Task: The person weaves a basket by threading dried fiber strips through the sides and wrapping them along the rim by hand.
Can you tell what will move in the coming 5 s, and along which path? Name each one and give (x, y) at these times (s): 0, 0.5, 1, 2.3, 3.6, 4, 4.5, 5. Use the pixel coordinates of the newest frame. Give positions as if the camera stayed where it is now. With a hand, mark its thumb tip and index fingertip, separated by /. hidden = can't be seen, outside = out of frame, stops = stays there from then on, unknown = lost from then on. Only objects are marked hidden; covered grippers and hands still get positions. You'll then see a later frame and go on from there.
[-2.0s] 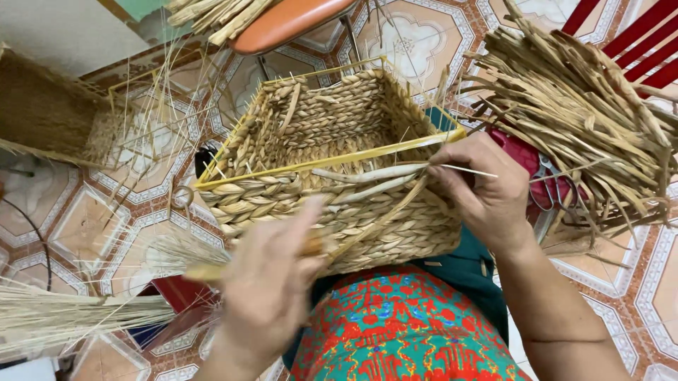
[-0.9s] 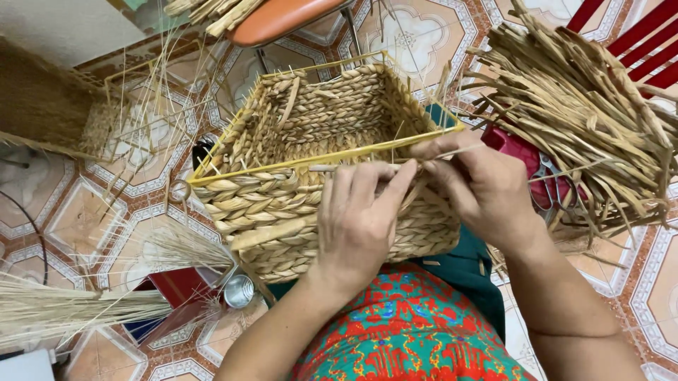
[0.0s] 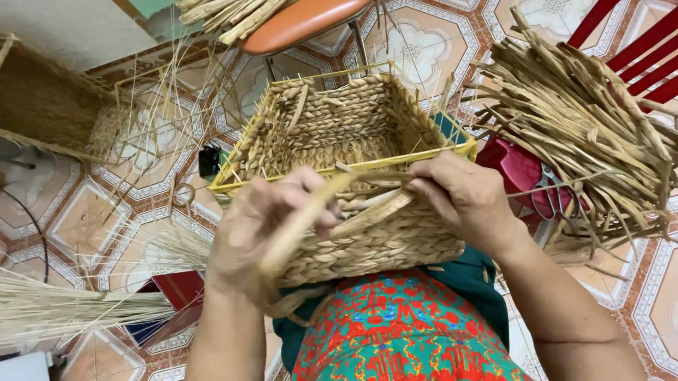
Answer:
wide pale fiber strip: (366, 217) (403, 214) hidden (401, 205) (371, 199) (322, 224) (327, 209) (362, 236)
long narrow fiber strip: (302, 222) (481, 243) (259, 253) (239, 281) (229, 312) (252, 319) (272, 319) (271, 317)
thin reed stick: (551, 187) (552, 187) (543, 187) (547, 184) (541, 192) (541, 188) (548, 190) (530, 189)
left hand: (314, 189)/(346, 213) (409, 191)/(406, 179) (405, 216)/(403, 196) (408, 226)/(387, 201) (356, 217)/(350, 190) (411, 261)/(399, 234) (394, 218)/(373, 188) (401, 198)/(407, 166)
right hand: (411, 189)/(413, 177) (424, 189)/(420, 170) (410, 180)/(406, 168) (412, 178)/(412, 166) (399, 197)/(398, 181) (402, 187)/(402, 169) (418, 181)/(419, 170) (448, 216)/(424, 172)

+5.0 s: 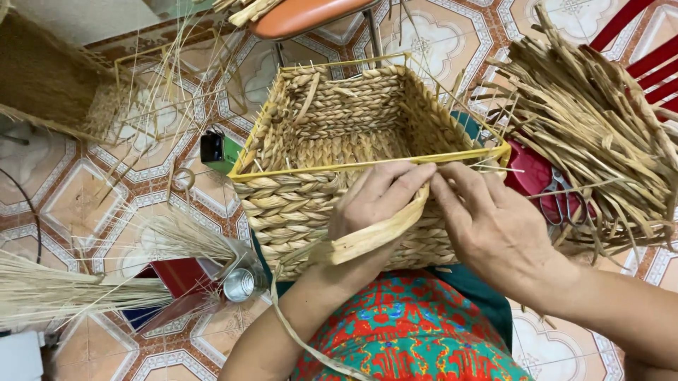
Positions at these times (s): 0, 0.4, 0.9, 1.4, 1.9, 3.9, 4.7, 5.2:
woven basket with yellow wire frame: (362, 166) (362, 166) (363, 168) (361, 169) (361, 167) (345, 188) (355, 186) (355, 183)
wide pale fiber strip: (376, 234) (393, 231) (391, 228) (380, 250) (311, 253) (238, 110) (519, 175) hidden
long narrow fiber strip: (281, 312) (280, 311) (285, 301) (283, 309) (282, 307) (287, 296) hidden hidden
left hand: (418, 197)/(427, 164) (422, 190)/(431, 159) (418, 188)/(419, 169) (436, 199)/(431, 171) (429, 199)/(423, 180) unknown
right hand: (461, 217)/(441, 171) (493, 35)/(474, 42) (429, 173)/(410, 175) (418, 168)/(402, 169) (432, 130)/(405, 128) (379, 194)/(380, 177) outside/(644, 190) unknown

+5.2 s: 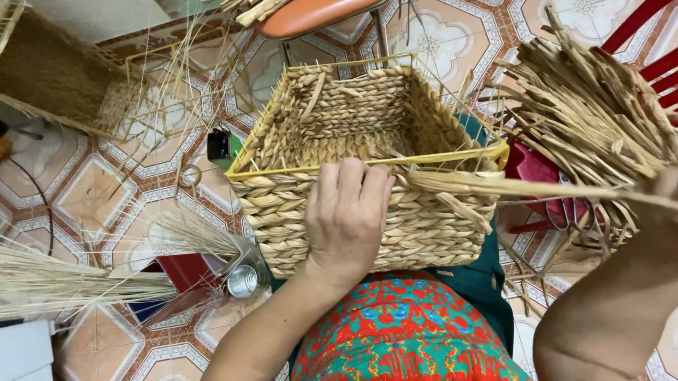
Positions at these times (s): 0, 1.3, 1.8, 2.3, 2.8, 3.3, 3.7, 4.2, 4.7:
wide pale fiber strip: hidden (544, 183) (557, 221) (546, 268) (546, 263) (549, 236) (552, 211) (533, 226) (533, 218)
long narrow fiber strip: hidden hidden (345, 206) (357, 152) (442, 111) (463, 91) (464, 85) (465, 69) (457, 86)
left hand: (391, 183)/(381, 178) (406, 214)/(401, 176) (415, 209)/(425, 182) (424, 216)/(432, 200) (421, 216)/(432, 198) (428, 208)/(434, 185) (429, 190)/(435, 164) (424, 192)/(423, 181) (415, 202)/(422, 172)

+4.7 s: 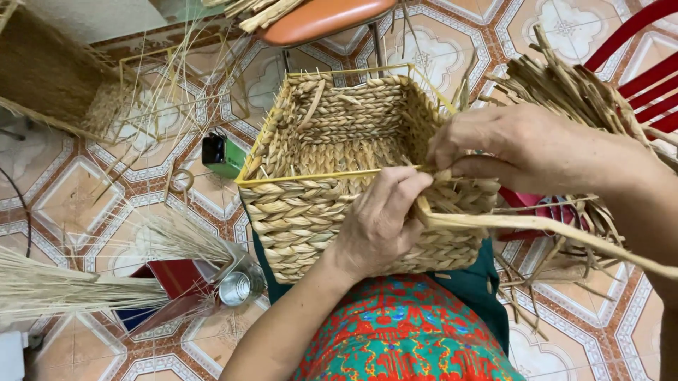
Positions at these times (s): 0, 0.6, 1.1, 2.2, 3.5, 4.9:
wide pale fiber strip: (535, 223) (536, 250) (534, 261) (485, 158) (524, 193) (499, 208)
long narrow fiber strip: (462, 95) (469, 208) (523, 250) hidden (454, 214) (493, 189)
thin reed stick: (546, 205) (546, 205) (546, 205) (573, 220) (582, 215) hidden
left hand: (418, 207)/(428, 177) (415, 210)/(436, 176) (410, 222)/(444, 191) (412, 194)/(424, 176) (436, 180)/(446, 173) (467, 187)/(475, 177)
right hand: (456, 181)/(446, 168) (516, 261)/(515, 228) (622, 317)/(600, 306) (450, 186)/(458, 176) (465, 241)/(481, 223) (513, 199)/(522, 189)

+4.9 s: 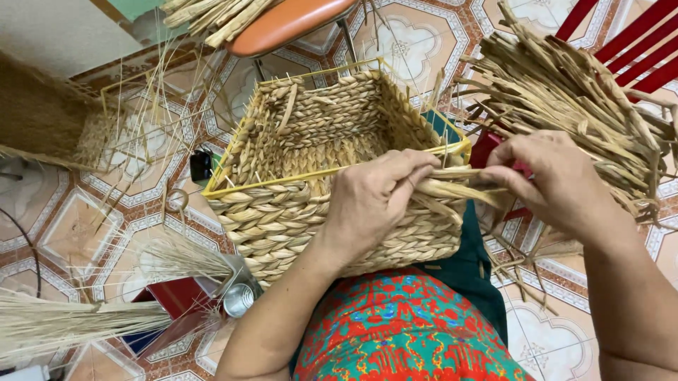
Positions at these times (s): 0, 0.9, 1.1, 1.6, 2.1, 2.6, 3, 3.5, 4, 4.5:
wide pale fiber strip: (466, 192) (545, 140) (505, 190) (469, 215) (468, 195) stops
long narrow fiber strip: (461, 173) hidden hidden (485, 173) (478, 161) stops
left hand: (430, 174)/(436, 164) (435, 186)/(428, 176) (420, 185)/(428, 170) (450, 188)/(458, 168) (357, 182)/(354, 162) (365, 199)/(356, 162) (373, 215)/(363, 189) (371, 202)/(371, 190) (370, 214)/(360, 192) (377, 169)/(371, 189)
right hand: (486, 180)/(493, 168) (467, 188)/(459, 164) (454, 171)/(452, 156) (501, 180)/(508, 148) (498, 198)/(503, 184) (409, 262)/(411, 250) (422, 245)/(422, 232) (402, 215)/(402, 205) (390, 221)/(379, 207) (378, 223)/(377, 206)

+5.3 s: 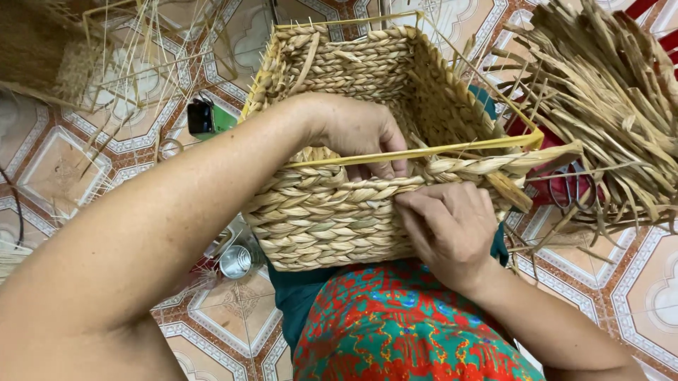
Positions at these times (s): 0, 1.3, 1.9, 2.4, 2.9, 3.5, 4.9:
woven basket with yellow wire frame: (373, 151) (400, 156) (378, 158) (375, 158) (369, 151) (358, 153) (367, 153)
wide pale fiber strip: (511, 193) (511, 193) (514, 192) (556, 146) (592, 61) (553, 53) (595, 111)
long narrow fiber strip: (540, 157) (540, 157) (546, 148) (542, 191) (505, 184) (518, 182) (549, 192)
thin reed stick: (572, 174) (600, 173) (607, 179) (549, 186) hidden hidden hidden
left hand: (391, 180)/(400, 181) (386, 115)/(388, 100) (485, 170)/(502, 136) (506, 200)/(508, 182) (501, 215)/(492, 195) (502, 207)/(493, 194) (468, 182)/(455, 149)
right hand: (401, 206)/(405, 195) (597, 180)/(593, 184) (533, 222)/(545, 199) (569, 144)/(591, 134) (504, 159)/(513, 147) (506, 154)/(506, 141) (588, 105)/(570, 104)

